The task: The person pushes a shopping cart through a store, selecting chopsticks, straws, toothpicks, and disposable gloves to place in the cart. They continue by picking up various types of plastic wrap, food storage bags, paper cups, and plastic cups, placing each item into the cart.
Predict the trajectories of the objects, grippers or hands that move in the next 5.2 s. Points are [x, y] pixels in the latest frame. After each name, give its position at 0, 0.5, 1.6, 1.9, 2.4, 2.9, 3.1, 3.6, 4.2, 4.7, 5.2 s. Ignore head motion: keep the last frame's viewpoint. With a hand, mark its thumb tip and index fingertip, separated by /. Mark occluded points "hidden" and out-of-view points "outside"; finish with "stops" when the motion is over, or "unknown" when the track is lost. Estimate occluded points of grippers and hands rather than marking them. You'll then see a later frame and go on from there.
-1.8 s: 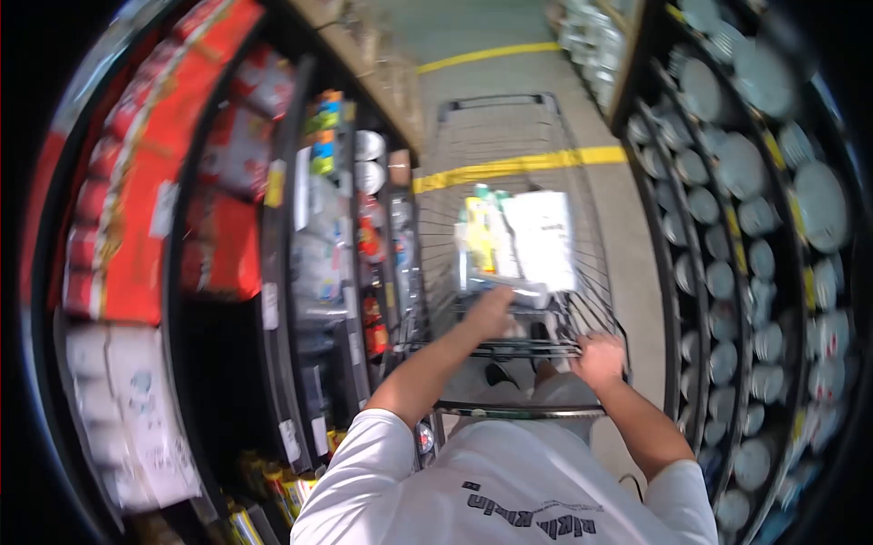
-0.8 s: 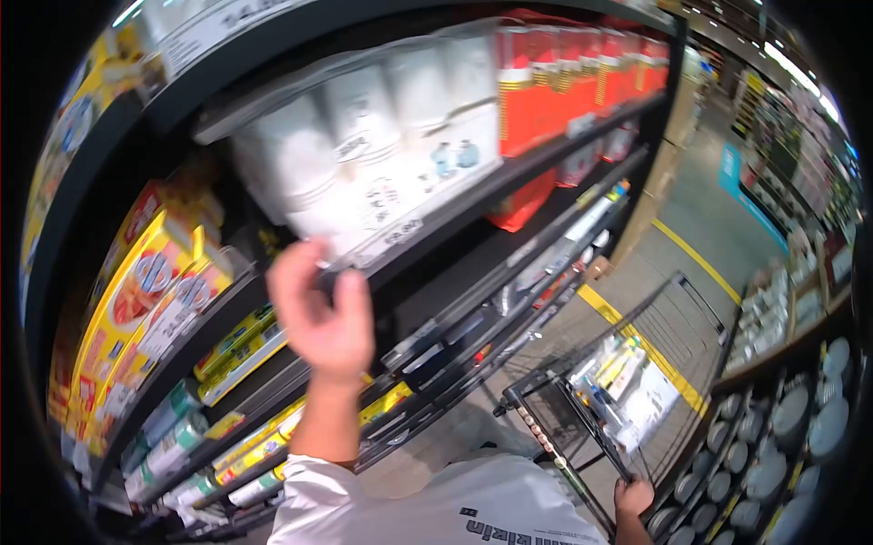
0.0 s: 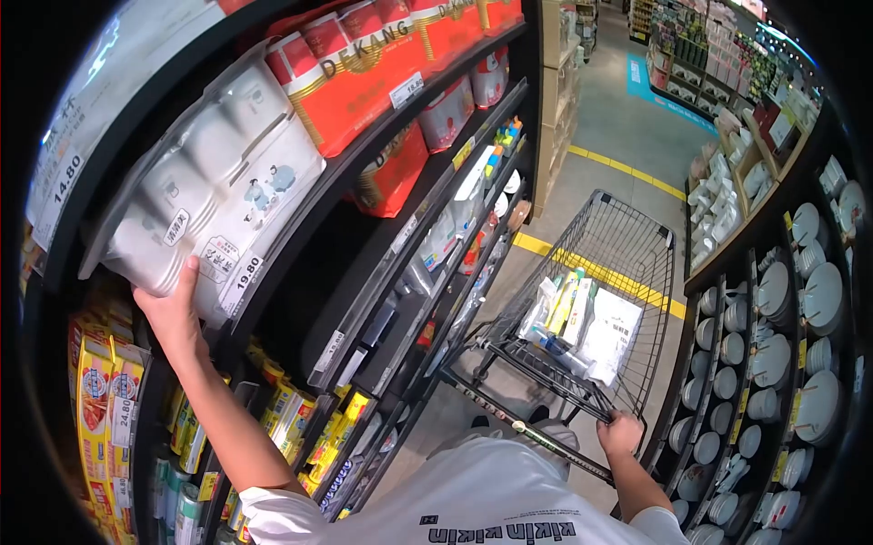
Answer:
black wire shopping cart: [587, 320] [590, 317] [611, 270] [615, 259] [623, 259] [630, 261] [631, 265] [630, 269] [607, 276] [613, 274] [614, 273]
white multipack of paper cups: [218, 198] [218, 193] [227, 176] [227, 176] [227, 176] [227, 176] [227, 176] [227, 176] [227, 176] [209, 198] [204, 188]
white plastic packet with colored label: [457, 211] [457, 211] [467, 190] [462, 195] [494, 188] [571, 180] [585, 180] [582, 251] [594, 245] stops
left hand: [189, 256]/[158, 255] [189, 251]/[161, 246] [492, 202]/[484, 187] [473, 184]/[468, 184] [522, 160]/[520, 159] [621, 170]/[618, 172] [624, 146]/[621, 147] [592, 244]/[594, 247] [471, 257]/[464, 248] [187, 267]/[145, 291] [178, 257]/[141, 269]
right hand: [603, 424]/[610, 416] [605, 423]/[613, 415] [635, 380]/[640, 370] [639, 368]/[643, 357] [642, 354]/[647, 348] [639, 361]/[645, 356] [638, 364]/[645, 360] [636, 368]/[643, 362] [636, 367]/[642, 357] [635, 361]/[646, 367] [636, 364]/[642, 359]

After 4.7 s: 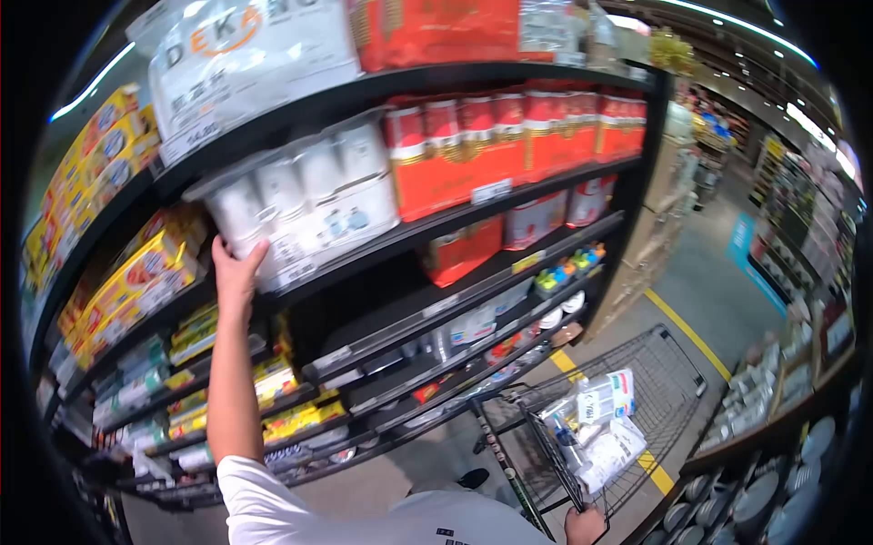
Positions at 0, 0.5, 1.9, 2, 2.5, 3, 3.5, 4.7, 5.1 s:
black wire shopping cart: [600, 425] [602, 425] [625, 436] [625, 431] [618, 414] [614, 419] [624, 402] [662, 351] [670, 344]
white multipack of paper cups: [303, 204] [300, 199] [580, 429] [585, 430] [664, 371] stops
left hand: [264, 241]/[227, 232] [261, 231]/[232, 218] [594, 395]/[596, 380] [580, 394]/[576, 390] [507, 414]/[507, 412] [507, 425]/[516, 410] [516, 414]/[529, 402] [600, 358]/[605, 348] [580, 300]/[573, 280]
right hand: [574, 508]/[582, 518] [574, 510]/[583, 509] [566, 510]/[578, 510] [567, 509]/[578, 508] [571, 505]/[580, 504] [572, 507]/[581, 505] [578, 497]/[585, 497] [644, 444]/[650, 439] [669, 421]/[673, 417]

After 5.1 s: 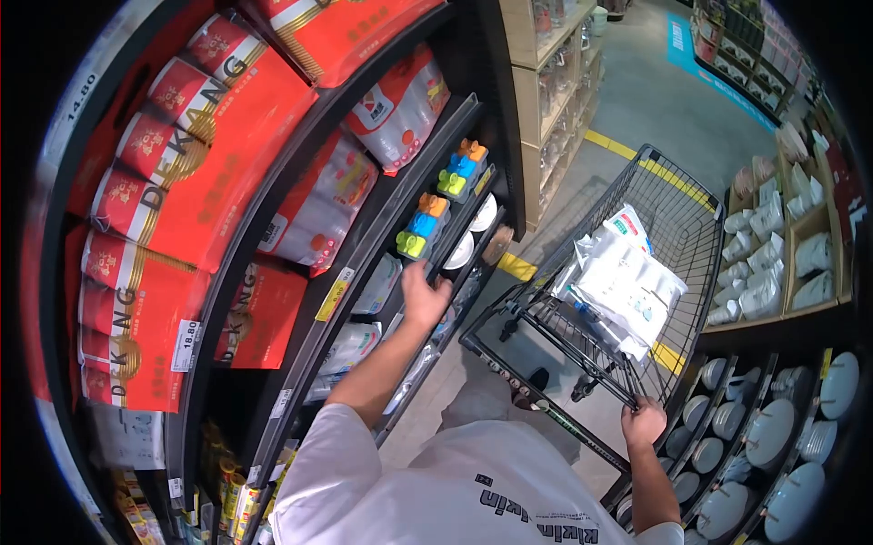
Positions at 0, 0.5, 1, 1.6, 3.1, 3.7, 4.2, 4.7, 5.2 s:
black wire shopping cart: [621, 279] [627, 256] [636, 250] [653, 259] [639, 244] [631, 233] [632, 225] [650, 219] [676, 232]
plastic mold set with green, blue and orange tops: [423, 228] [419, 232] [430, 236] [603, 280] [616, 259] [616, 259] [616, 259] [616, 259] hidden
red and clear multipack of plastic cups: [400, 110] [400, 110] [400, 110] [400, 110] [400, 110] [408, 108] [411, 112] [467, 117] [617, 213]
left hand: [444, 284]/[423, 259] [423, 244]/[411, 256] [436, 251]/[414, 231] [605, 264]/[603, 241] [521, 324]/[509, 284] [388, 105]/[370, 113] [406, 115]/[379, 120] [457, 145]/[427, 109] [631, 181]/[619, 168]
right hand: [629, 407]/[637, 397] [645, 380]/[653, 367] [645, 379]/[652, 367] [645, 377]/[654, 372] [661, 352]/[666, 347] [659, 349]/[666, 341] [659, 340]/[666, 334] stops

